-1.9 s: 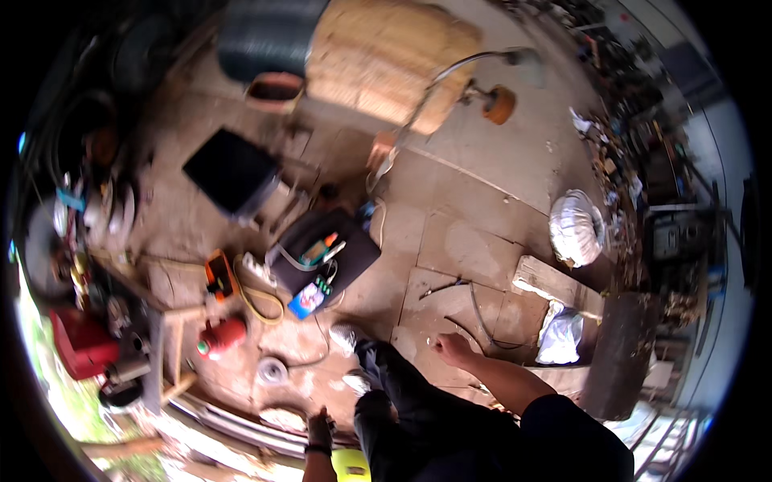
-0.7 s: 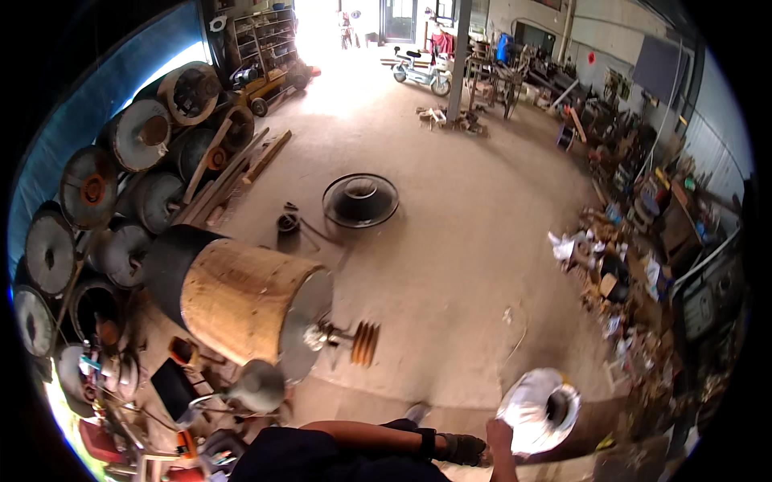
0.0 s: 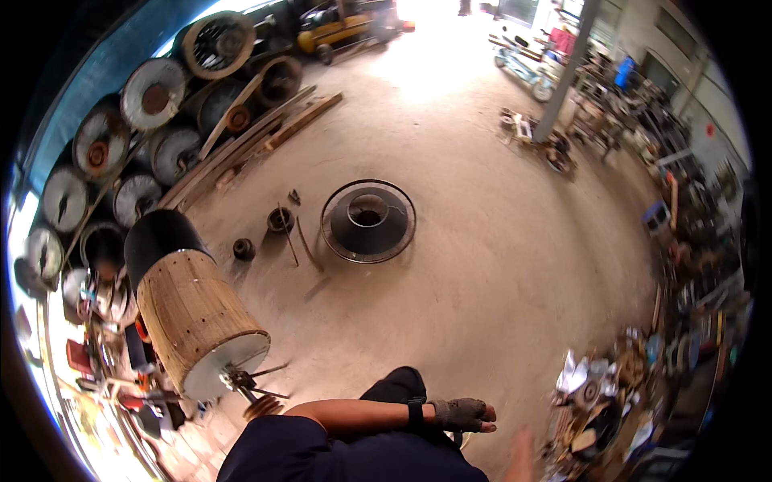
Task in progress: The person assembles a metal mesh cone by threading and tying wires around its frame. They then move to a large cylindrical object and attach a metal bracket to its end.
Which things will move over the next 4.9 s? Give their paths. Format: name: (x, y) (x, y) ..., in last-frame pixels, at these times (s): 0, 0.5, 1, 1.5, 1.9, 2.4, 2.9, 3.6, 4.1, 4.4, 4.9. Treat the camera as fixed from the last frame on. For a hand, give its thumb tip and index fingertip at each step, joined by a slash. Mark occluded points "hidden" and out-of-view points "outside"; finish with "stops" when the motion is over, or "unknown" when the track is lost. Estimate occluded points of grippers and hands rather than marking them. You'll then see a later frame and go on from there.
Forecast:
long silver tie wire: hidden (339, 199) (339, 199) (339, 199) (339, 199) (339, 199) (335, 199) (353, 207) (350, 215) (355, 221) (367, 226)
left hand: (492, 427)/(488, 421) (469, 200)/(466, 200) (444, 138)/(443, 144) (417, 101)/(425, 104) (416, 97)/(421, 99) (342, 183)/(341, 187) (338, 199)/(337, 202) (356, 212)/(357, 213) (350, 211)/(349, 213) (351, 213)/(352, 214) (363, 220)/(363, 219)
right hand: (520, 426)/(518, 427) (559, 251)/(559, 255) (499, 98)/(500, 105) (419, 62)/(421, 67) (335, 88)/(331, 91) (320, 187)/(318, 192) (333, 200)/(332, 203) (347, 203)/(346, 208) (347, 208)/(347, 211) (332, 202)/(331, 204) (324, 200)/(324, 200)

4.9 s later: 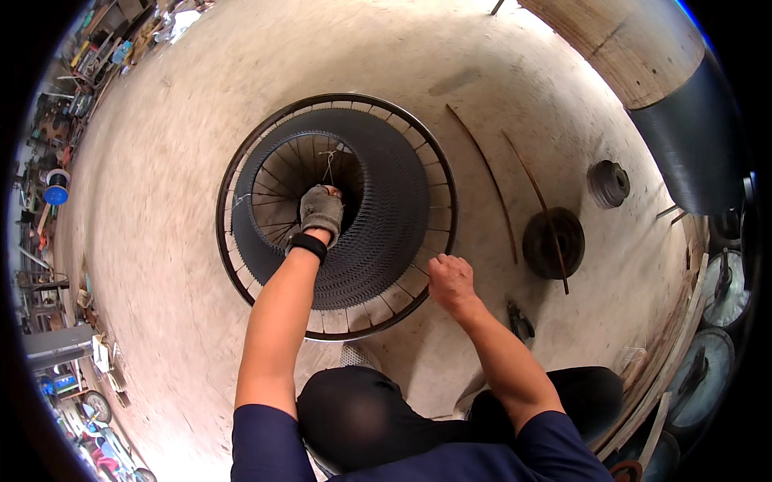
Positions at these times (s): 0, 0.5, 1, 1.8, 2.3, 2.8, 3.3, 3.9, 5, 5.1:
long silver tie wire: (329, 169) (315, 128) (400, 32) (588, 222) (591, 258) (600, 279) (618, 307) (597, 291) (589, 298) (587, 299)
bent scrap of silver wire: hidden hidden hidden (613, 361) (613, 368) (658, 402) (637, 414) (606, 425) hidden hidden
left hand: (336, 191)/(338, 198) (315, 155)/(312, 153) (431, 71)/(439, 62) (582, 255)/(581, 253) (583, 285)/(581, 283) (590, 303)/(588, 302) (606, 333)/(604, 333) (588, 320)/(585, 319) (581, 327)/(577, 327) (580, 328)/(576, 327)
right hand: (437, 271)/(437, 270) (503, 264)/(503, 262) (567, 405)/(567, 408) (610, 391)/(611, 387) (608, 381)/(607, 379) (653, 408)/(653, 404) (621, 424)/(626, 423) (603, 432)/(601, 433) (563, 395)/(559, 400) (566, 397)/(563, 399)

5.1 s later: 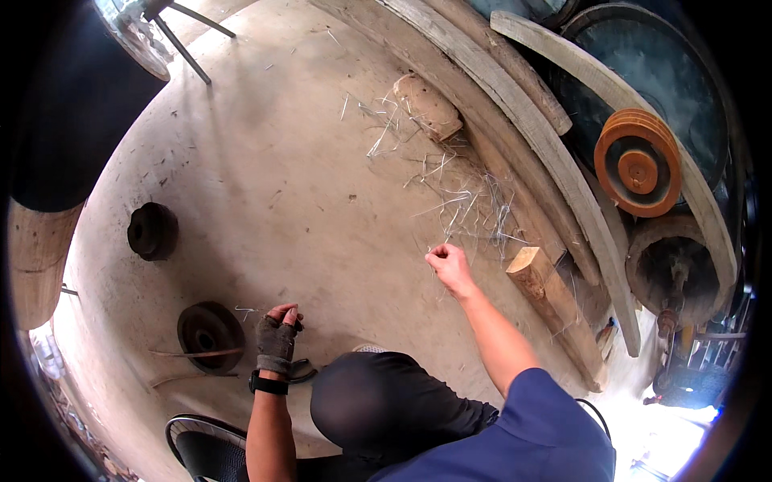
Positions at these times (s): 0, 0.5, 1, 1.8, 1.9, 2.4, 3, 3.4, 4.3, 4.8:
long silver tie wire: (252, 311) (292, 263) (307, 242) (147, 453) (162, 469) outside outside outside (223, 467) outside
left hand: (293, 308)/(295, 306) (330, 283)/(330, 275) (278, 242)/(298, 222) (122, 456)/(118, 446) (137, 477)/(135, 467) outside outside outside (226, 465)/(220, 462) outside
right hand: (429, 254)/(433, 254) (546, 187)/(550, 187) (341, 257)/(344, 258) (180, 441)/(193, 441) (188, 452)/(203, 448) (197, 466)/(199, 456) outside (214, 475)/(212, 472) (219, 471)/(219, 468) outside

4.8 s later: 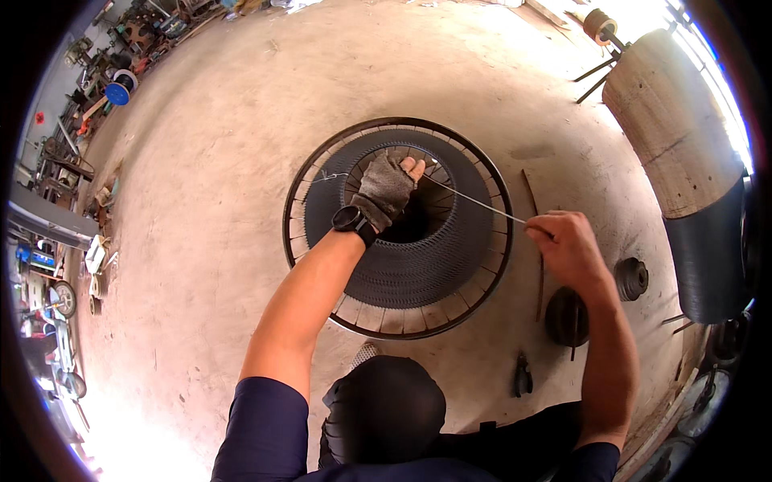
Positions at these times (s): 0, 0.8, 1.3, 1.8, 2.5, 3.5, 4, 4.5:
long silver tie wire: (461, 195) (450, 182) (432, 177) (417, 184) (403, 188) (401, 162) (403, 190) (413, 182)
left hand: (407, 174)/(420, 165) (424, 198)/(422, 194) (417, 223)/(420, 223) (415, 229)/(416, 231) (400, 230)/(397, 232) (392, 208)/(396, 211) (383, 198)/(388, 199) (407, 234)/(411, 235)
right hand: (536, 230)/(533, 227) (498, 183)/(493, 181) (520, 249)/(518, 243) (483, 293)/(482, 290) (480, 287)/(479, 286) (474, 300)/(473, 296) stops

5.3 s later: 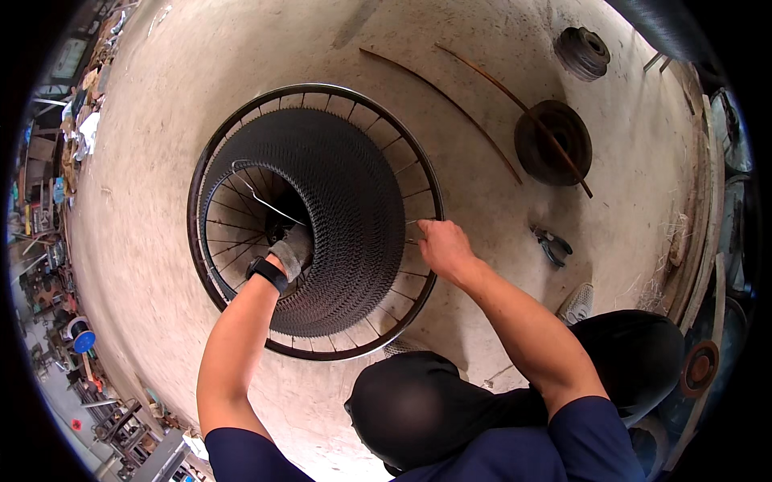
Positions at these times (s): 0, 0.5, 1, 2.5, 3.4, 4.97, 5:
long silver tie wire: (268, 205) (269, 208) (278, 206) (323, 232) (354, 234) (364, 230) (363, 229)
right hand: (426, 235)/(425, 236) (413, 225)/(410, 229) (412, 221)/(408, 226) (385, 246)/(382, 246) (369, 247)/(369, 237) (382, 242)/(385, 240) (380, 240)/(383, 238)

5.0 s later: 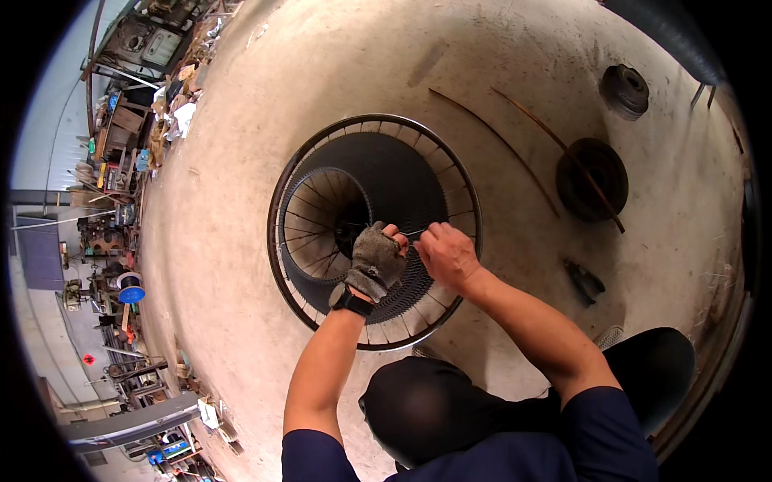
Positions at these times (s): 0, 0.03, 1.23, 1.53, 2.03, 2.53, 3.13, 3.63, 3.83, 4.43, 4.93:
dark-handled pliers: (584, 282) (584, 282) (584, 282) (584, 282) (584, 282) (584, 282) (584, 282) (445, 218) (439, 222) (438, 224) (444, 230)
left hand: (401, 246)/(402, 245) (400, 246)/(401, 245) (399, 238)/(401, 231) (392, 228)/(397, 225) (398, 226)/(403, 226) (402, 230)/(400, 230) (398, 215)/(382, 217) (406, 217)/(387, 214) (404, 218)/(385, 214) (397, 217)/(379, 214) (468, 262)/(479, 267)
right hand: (424, 247)/(426, 245) (423, 244)/(425, 241) (412, 248)/(413, 246) (416, 240)/(419, 241) (417, 233)/(426, 240) (438, 231)/(440, 247) (590, 299)/(590, 292) (468, 206)/(462, 193) (463, 209)/(456, 197) (469, 215)/(464, 208) (479, 227)/(474, 221)

